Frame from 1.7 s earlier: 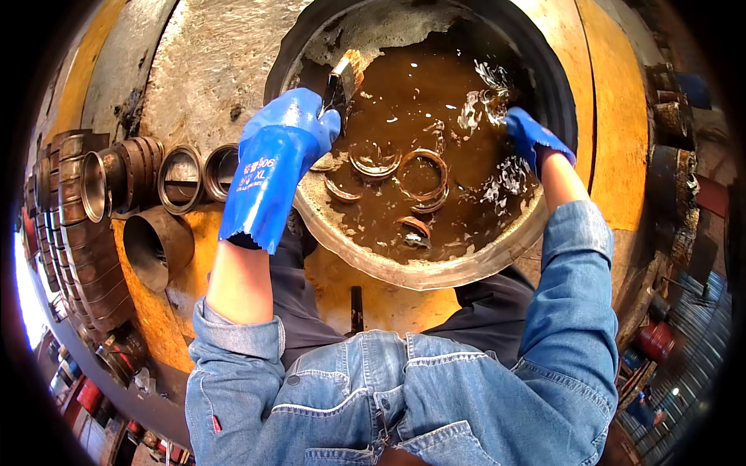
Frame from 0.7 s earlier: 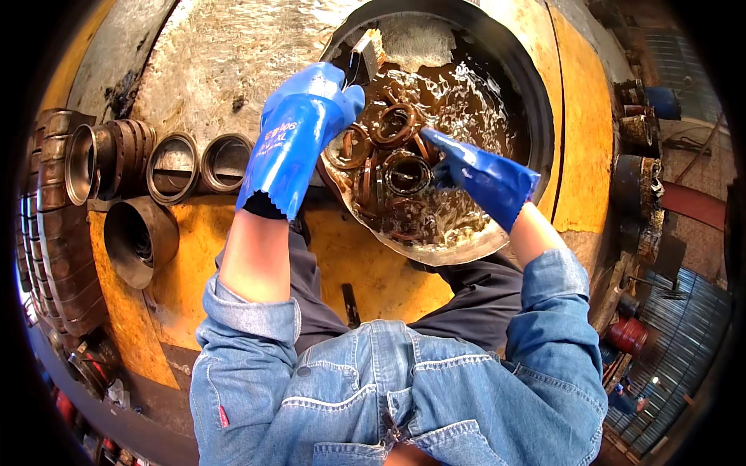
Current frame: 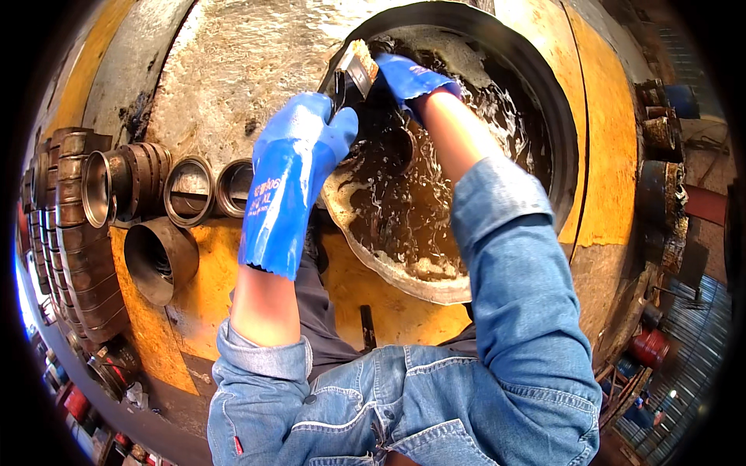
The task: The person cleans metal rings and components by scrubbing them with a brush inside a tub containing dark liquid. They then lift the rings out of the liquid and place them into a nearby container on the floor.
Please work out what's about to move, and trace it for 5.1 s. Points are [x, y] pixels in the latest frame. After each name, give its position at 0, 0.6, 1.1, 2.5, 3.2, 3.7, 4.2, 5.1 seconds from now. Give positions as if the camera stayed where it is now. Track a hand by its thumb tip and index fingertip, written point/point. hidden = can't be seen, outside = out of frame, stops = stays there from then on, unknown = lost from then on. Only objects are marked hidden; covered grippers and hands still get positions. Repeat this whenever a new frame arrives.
paintbrush with black handle: [352, 72] [357, 85] [385, 106] [372, 103] [377, 96] [361, 75] [369, 79] [371, 86]
bunch of rusty metal rings: [387, 142] [389, 197] [423, 235] [439, 239] [416, 232] [411, 234] [403, 220] [461, 226]
left hand: [350, 115]/[323, 122] [369, 118]/[337, 123] [379, 133]/[351, 128] [367, 134]/[343, 135] [374, 126]/[347, 128] [372, 114]/[345, 120] [368, 112]/[344, 114] [367, 117]/[345, 136]
right hand: [380, 89]/[374, 76] [416, 169]/[415, 173] [469, 144]/[480, 122] [489, 220]/[472, 204] [416, 150]/[417, 163] [378, 103]/[368, 94] [381, 157]/[375, 183] [408, 203]/[379, 198]

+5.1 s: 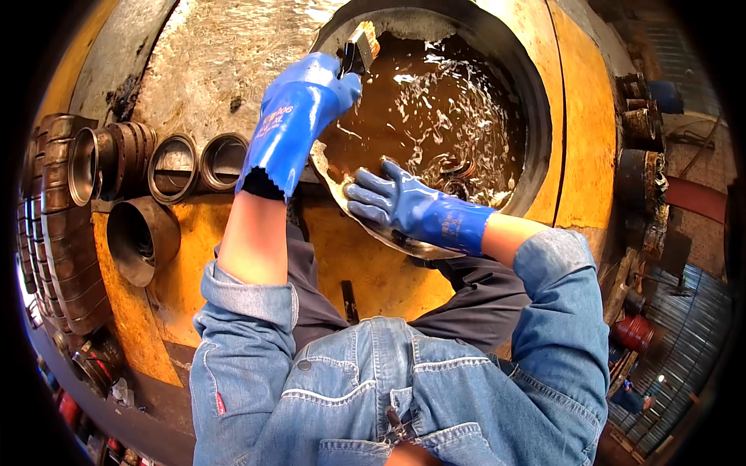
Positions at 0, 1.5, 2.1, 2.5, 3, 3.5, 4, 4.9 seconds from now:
paintbrush with black handle: [357, 52] [355, 53] [354, 51] [353, 52] [340, 49] stops
bunch of rusty metal rings: [441, 181] [449, 192] [448, 184] [412, 201] [345, 171] [370, 69] hidden hidden
left hand: [352, 79]/[331, 98] [354, 80]/[326, 94] [351, 77]/[329, 97] [345, 77]/[324, 90] [333, 83]/[317, 86] [342, 76]/[321, 82] [342, 79]/[317, 89] [344, 77]/[318, 88]
right hand: [389, 168]/[361, 164] [449, 86]/[448, 73] [477, 153]/[483, 162] [469, 194]/[473, 178] [392, 170]/[395, 154] [411, 71]/[423, 57] [450, 53]/[467, 29] [366, 96]/[363, 105]

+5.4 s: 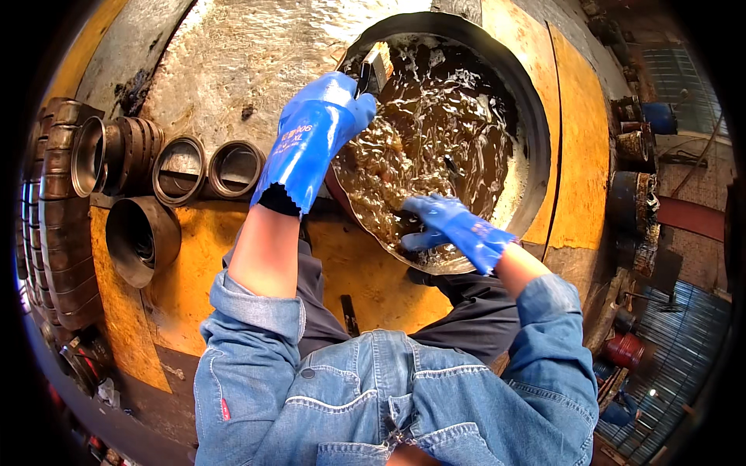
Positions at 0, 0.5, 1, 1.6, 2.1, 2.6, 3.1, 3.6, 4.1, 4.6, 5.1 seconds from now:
paintbrush with black handle: [373, 72] [366, 75] [391, 73] [385, 76] [393, 74] [403, 83] [408, 75] [385, 70] [399, 82] [397, 90] [393, 95]
bunch of rusty metal rings: hidden hidden hidden hidden hidden hidden hidden hidden [422, 213] [405, 228] [405, 228]
left hand: [369, 99]/[347, 107] [366, 104]/[337, 111] [381, 106]/[355, 114] [384, 102]/[360, 103] [383, 131]/[378, 122] [395, 133]/[382, 115] [381, 137]/[378, 128] [385, 107]/[372, 103] [392, 107]/[369, 108] [388, 113]/[364, 118] [385, 122]/[364, 129]
right hand: [409, 238]/[410, 199] [408, 64]/[425, 51] [392, 77]/[388, 72] [390, 188]/[396, 168] [424, 95]/[419, 87] [443, 74]/[443, 77] [462, 105]/[460, 104] [456, 165]/[466, 170] [433, 187]/[428, 181] [457, 107]/[468, 100] [488, 134]/[487, 123]

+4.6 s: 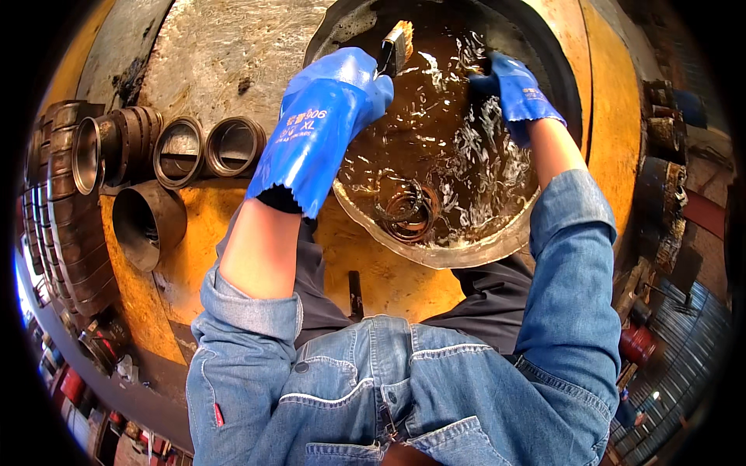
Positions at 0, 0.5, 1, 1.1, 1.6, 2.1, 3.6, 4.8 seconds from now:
paintbrush with black handle: [393, 52] [388, 58] [393, 60] [389, 61] [383, 52] [391, 56] [400, 47] [382, 35]
bunch of rusty metal rings: [410, 212] [410, 212] [410, 212] [410, 212] [410, 212] [410, 212] [424, 203] [408, 207]
right hand: [474, 72]/[487, 64] [511, 103]/[511, 91] [525, 106]/[528, 102] [528, 112]/[534, 108] [529, 119]/[544, 124] [506, 120]/[506, 118] [466, 198]/[456, 174] [464, 35]/[461, 39]

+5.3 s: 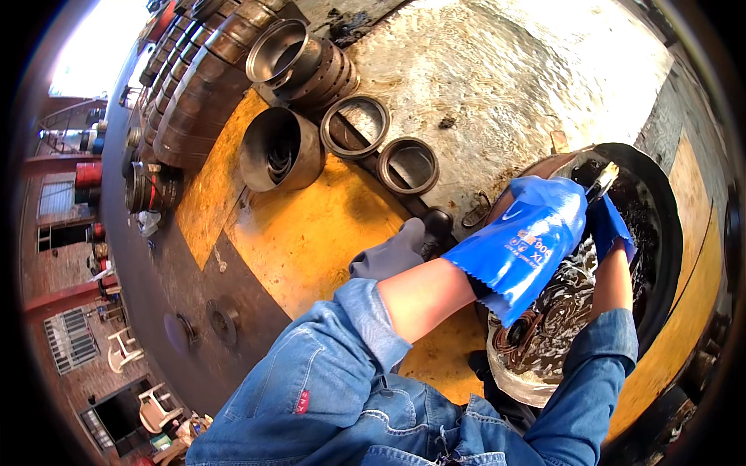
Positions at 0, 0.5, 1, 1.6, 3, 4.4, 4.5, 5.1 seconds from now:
paintbrush with black handle: [598, 186] [600, 185] [596, 194] [595, 203] [596, 199] [596, 199] [597, 200] [586, 220]
bunch of rusty metal rings: [516, 332] [516, 332] [511, 318] stops
shiny steel ring: hidden hidden hidden hidden [542, 293] [528, 260] stops
left hand: [559, 227]/[560, 229] [573, 215]/[565, 210] [582, 220]/[560, 209] [586, 231]/[564, 214] [583, 225]/[560, 210] [583, 226]/[560, 211] [583, 227]/[561, 210] [571, 240]/[553, 218]
right hand: [587, 185]/[576, 187] [555, 209]/[547, 209] [529, 298]/[540, 281] [626, 283]/[633, 287] [548, 302]/[543, 288] [582, 225]/[582, 220] [582, 236]/[581, 226] [533, 268]/[540, 266]

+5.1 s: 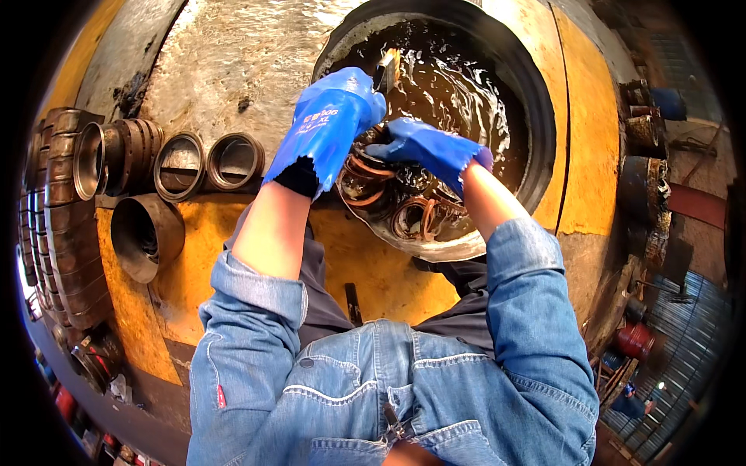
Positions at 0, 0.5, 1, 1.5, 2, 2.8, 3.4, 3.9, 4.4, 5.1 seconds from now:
paintbrush with black handle: [385, 76] [417, 128] [436, 203] [426, 199] [407, 199] [379, 200] [365, 191] [354, 184] [354, 184] hidden
copper-brown metal ring: [379, 140] [430, 194] [457, 205] [442, 193] [447, 190] [454, 186] hidden hidden hidden hidden
left hand: [379, 100]/[354, 98] [405, 155]/[387, 139] [424, 213]/[413, 204] [410, 190]/[419, 176] [445, 207]/[429, 202] [429, 230]/[441, 213] [425, 212]/[420, 194] [318, 144]/[299, 139] [460, 106]/[442, 117] [585, 67]/[578, 75]
right hand: [373, 148]/[384, 143] [448, 217]/[450, 196] [474, 193]/[479, 178] [449, 197]/[458, 181] [441, 183]/[463, 165] [453, 214]/[451, 188] [527, 174]/[511, 156] [506, 404]/[500, 402] [502, 405]/[498, 405] [624, 266]/[616, 272]

